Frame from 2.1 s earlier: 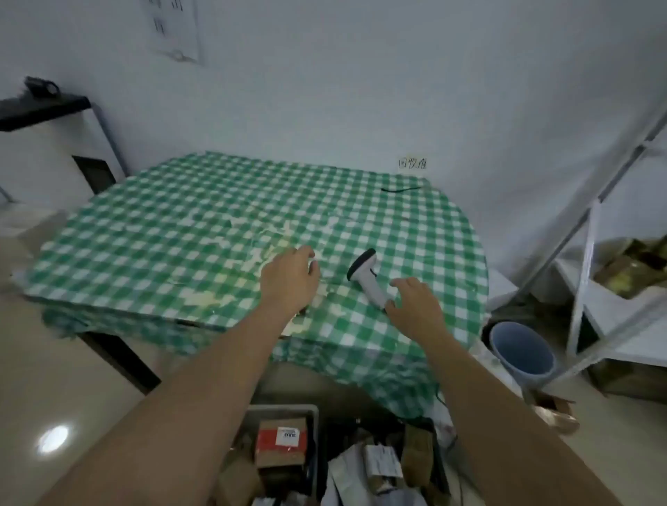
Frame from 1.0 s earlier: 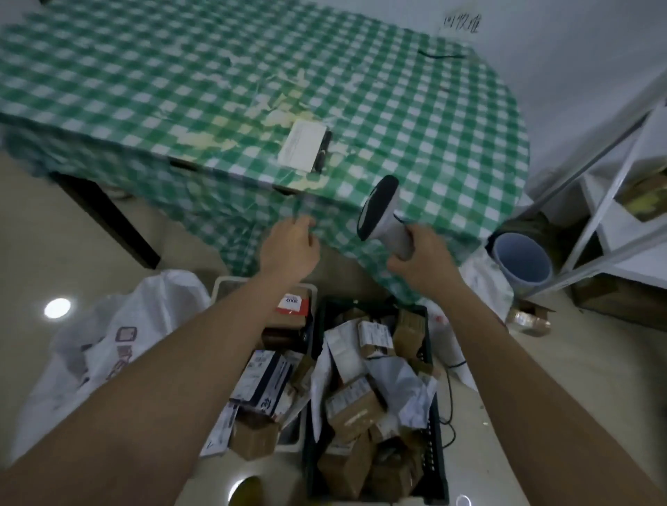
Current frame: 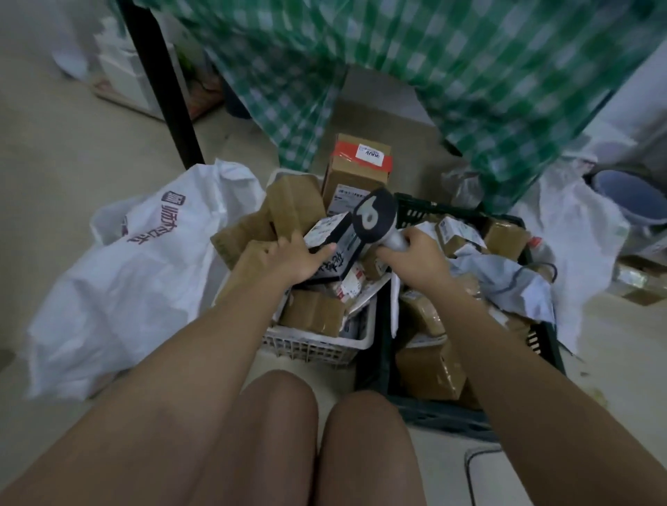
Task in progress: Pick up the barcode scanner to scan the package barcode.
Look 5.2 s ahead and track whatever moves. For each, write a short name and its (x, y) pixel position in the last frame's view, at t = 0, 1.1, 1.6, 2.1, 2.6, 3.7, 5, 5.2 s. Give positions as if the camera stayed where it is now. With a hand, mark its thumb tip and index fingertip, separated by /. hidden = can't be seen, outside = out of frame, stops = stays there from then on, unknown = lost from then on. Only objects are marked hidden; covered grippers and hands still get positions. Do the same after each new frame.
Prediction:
gray and black barcode scanner: (379, 221) (420, 176) (401, 182) (379, 236) (387, 244) (243, 213) (250, 184) (253, 183)
black package with white label marked 5-1: (331, 245) (346, 216) (341, 243) (315, 224) (325, 227) (208, 242) (226, 203) (230, 202)
white woven bag with red print: (141, 276) (141, 276) (141, 276) (141, 276) (141, 276) (141, 276) (118, 274) (117, 274)
left hand: (337, 244)/(298, 235) (353, 252)/(316, 189) (319, 240)/(292, 207) (309, 226)/(269, 200) (316, 230)/(278, 204) (148, 252)/(161, 241) (200, 261)/(192, 262) (175, 257)/(173, 261)
right hand: (376, 248)/(390, 246) (364, 204)/(385, 190) (371, 201)/(381, 198) (368, 250)/(373, 247) (372, 262)/(379, 277) (195, 253)/(225, 227) (226, 197)/(237, 187) (227, 194)/(240, 184)

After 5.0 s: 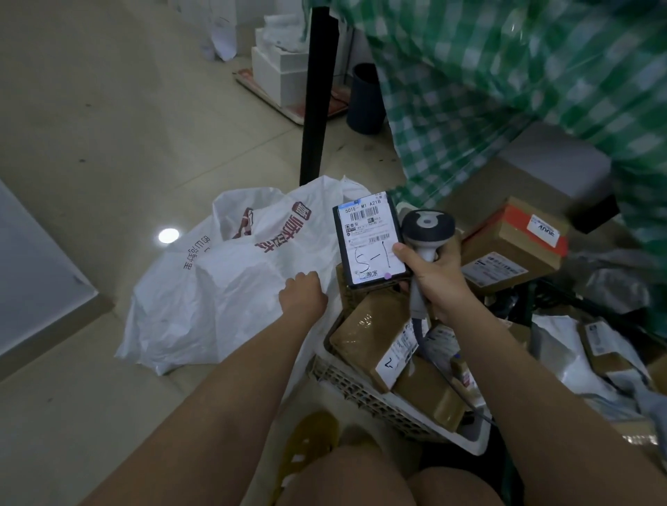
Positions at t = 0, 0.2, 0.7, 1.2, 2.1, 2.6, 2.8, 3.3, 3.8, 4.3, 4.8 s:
gray and black barcode scanner: (425, 240) (431, 242) (425, 217) (386, 217) (489, 328) (522, 340) (587, 343) (648, 402) (642, 395) (541, 320) (471, 279)
black package with white label marked 5-1: (370, 240) (377, 240) (358, 218) hidden hidden hidden hidden hidden hidden hidden hidden
brown box with white label marked 2-3: (377, 338) (377, 338) (377, 338) (377, 338) (387, 329) (390, 324) (422, 310) (483, 307) (487, 313) (436, 272) (393, 262)
white woven bag with red print: (240, 276) (242, 278) (256, 270) (245, 272) (224, 288) stops
left hand: (320, 289)/(312, 287) (302, 280)/(298, 283) (225, 153)/(229, 152) (221, 182)/(224, 178) (413, 354)/(383, 335) (415, 352)/(366, 315) (448, 346)/(391, 290) (521, 350)/(449, 283) (528, 361)/(450, 285) (444, 304)/(408, 276) (356, 237)/(361, 254)
right hand: (395, 247)/(413, 240) (400, 246)/(419, 240) (390, 221)/(406, 219) (363, 226)/(374, 223) (472, 340)/(478, 336) (507, 358)/(513, 364) (555, 355)/(561, 371) (602, 413)/(623, 455) (594, 409)/(605, 432) (501, 327)/(490, 296) (427, 285)/(429, 265)

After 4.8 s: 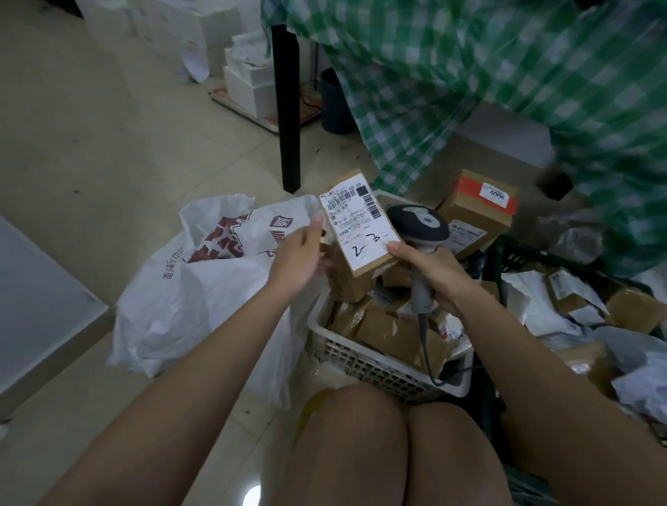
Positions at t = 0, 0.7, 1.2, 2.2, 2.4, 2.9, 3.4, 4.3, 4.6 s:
gray and black barcode scanner: (420, 236) (386, 221) (325, 222) (439, 261) (438, 264) (445, 256) (483, 248) (455, 263) (460, 266)
brown box with white label marked 2-3: (357, 232) (307, 218) (235, 237) stops
brown box with white label marked 2440: (347, 265) (347, 265) (347, 265) (360, 260) (364, 261) (386, 259) (425, 247) (390, 252) (391, 253)
white woven bag with red print: (214, 287) (235, 272) (228, 279) (222, 285) stops
left hand: (323, 215)/(332, 231) (220, 169)/(222, 172) (191, 187)/(192, 189) (371, 253)/(347, 232) (369, 258)/(352, 245) (385, 287)/(384, 243) (432, 290)/(423, 223) (397, 262)/(367, 234) (400, 262)/(369, 235)
right hand: (382, 243)/(389, 231) (351, 240)/(362, 229) (299, 239)/(307, 221) (432, 274)/(437, 278) (434, 274)/(437, 273) (436, 259)/(439, 258) (473, 243)/(477, 240) (463, 286)/(486, 307) (467, 293)/(487, 309)

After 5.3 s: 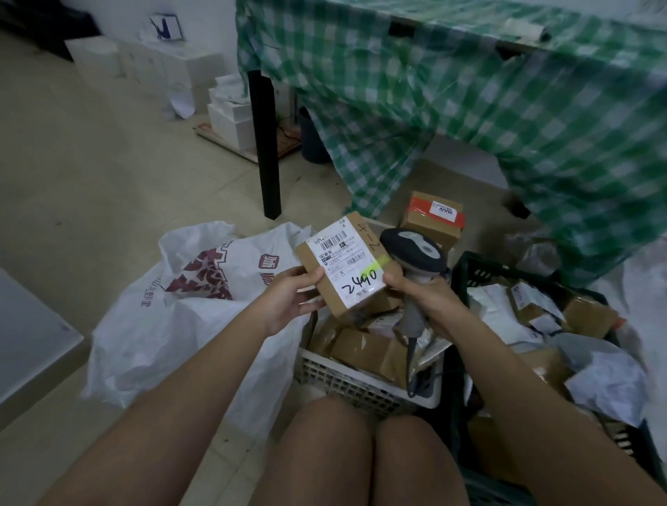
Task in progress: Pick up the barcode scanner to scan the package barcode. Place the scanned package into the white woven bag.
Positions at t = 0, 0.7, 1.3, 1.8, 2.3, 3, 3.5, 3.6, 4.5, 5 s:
gray and black barcode scanner: (414, 261) (421, 255) (335, 241) (330, 267) (336, 304) (335, 312) stops
brown box with white label marked 2440: (347, 265) (363, 266) (294, 271) (260, 270) stops
white woven bag with red print: (198, 318) (206, 312) (202, 304) (208, 305) (207, 313) (219, 319) (216, 329) (214, 330) (204, 308) (208, 311)
left hand: (323, 271)/(326, 267) (310, 287)/(303, 285) (173, 207)/(176, 206) (200, 219)/(204, 217) (198, 242)/(201, 241) (189, 235)/(192, 234) (178, 249)/(180, 247) (174, 251)/(176, 247) (142, 257)/(140, 247) (192, 270)/(180, 247)
right hand: (380, 275)/(385, 262) (385, 261)/(395, 258) (297, 247)/(313, 249) (314, 276)/(324, 281) (316, 287)/(325, 288) (279, 258)/(285, 230) (284, 261)/(288, 243) (289, 266)/(292, 250) (237, 231)/(239, 219) (268, 233)/(273, 229)

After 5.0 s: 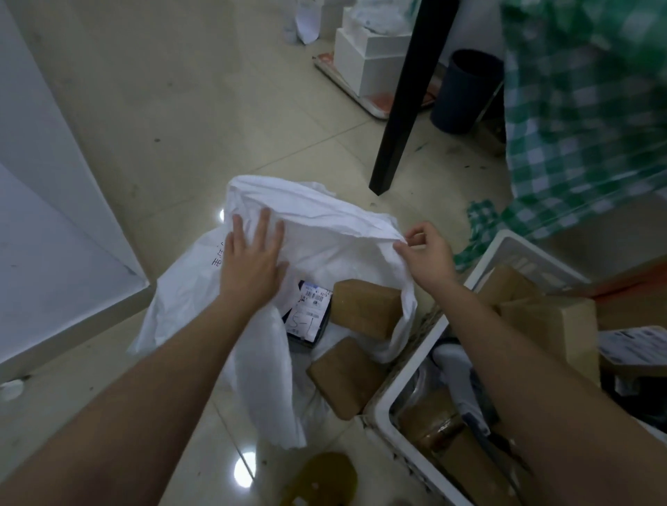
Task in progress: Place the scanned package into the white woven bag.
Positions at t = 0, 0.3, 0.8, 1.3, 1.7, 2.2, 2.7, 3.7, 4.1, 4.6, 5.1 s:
brown box with white label marked 2-3: (347, 377) (347, 377) (361, 382) (351, 347) (341, 262) (341, 262) (341, 262) (341, 262) hidden hidden hidden
white woven bag with red print: (281, 297) (279, 303) (287, 287) (273, 282) (287, 297) (297, 307) (291, 307) (336, 283) (352, 264) (342, 266) (332, 236)
left hand: (279, 260)/(272, 222) (287, 285)/(303, 268) (345, 382)/(369, 355) (342, 378)/(336, 313) (324, 276)/(333, 257) (239, 243)/(249, 195) (217, 242)/(201, 232) (218, 92)/(195, 56) (192, 86)/(165, 39) (203, 146)/(152, 52) (294, 229)/(302, 193)
right hand: (396, 240)/(405, 236) (400, 249)/(404, 251) (393, 258)/(401, 258) (402, 255)/(407, 254) (393, 293)/(411, 268) (393, 288)/(418, 252) (396, 298)/(404, 292) (524, 119)/(502, 114) (581, 107)/(574, 82) (518, 143)/(620, 61) (432, 204)/(429, 169)

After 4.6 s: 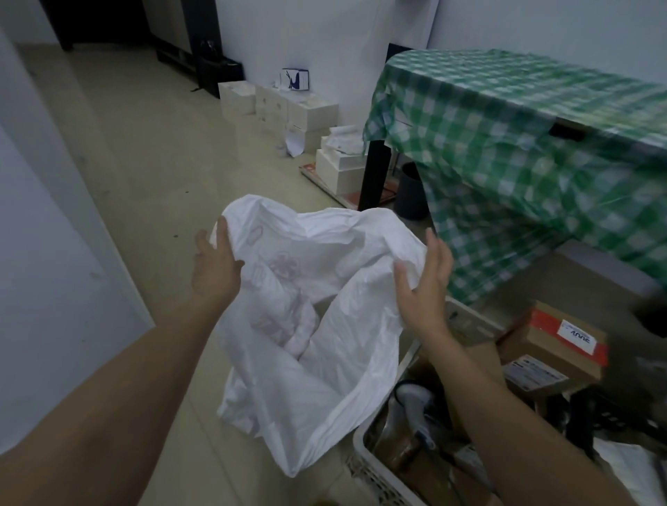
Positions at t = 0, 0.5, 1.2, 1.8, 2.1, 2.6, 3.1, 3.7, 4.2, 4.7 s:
gray and black barcode scanner: (417, 411) (417, 411) (417, 411) (417, 411) (410, 400) (441, 404) (614, 500) (593, 471) (638, 456) (534, 413)
white woven bag with red print: (318, 323) (315, 308) (314, 301) (324, 318) stops
small brown box with red and white tape: hidden hidden hidden (523, 468) (523, 468) (523, 468) (523, 468) (527, 494) (560, 443) (479, 441)
left hand: (240, 261)/(218, 218) (289, 304)/(294, 279) (290, 315)/(287, 309) (344, 333)/(348, 329) (385, 376)/(389, 370) (414, 361)/(418, 359) (513, 476)/(510, 494) outside/(526, 447) (576, 471)/(548, 403) (527, 502)/(513, 400)
right hand: (394, 260)/(428, 227) (379, 283)/(376, 261) (397, 324)/(390, 323) (381, 342)/(375, 338) (404, 406)/(419, 411) (456, 432)/(458, 421) outside (628, 488)/outside (643, 479)/(625, 481) (501, 444)/(530, 435)

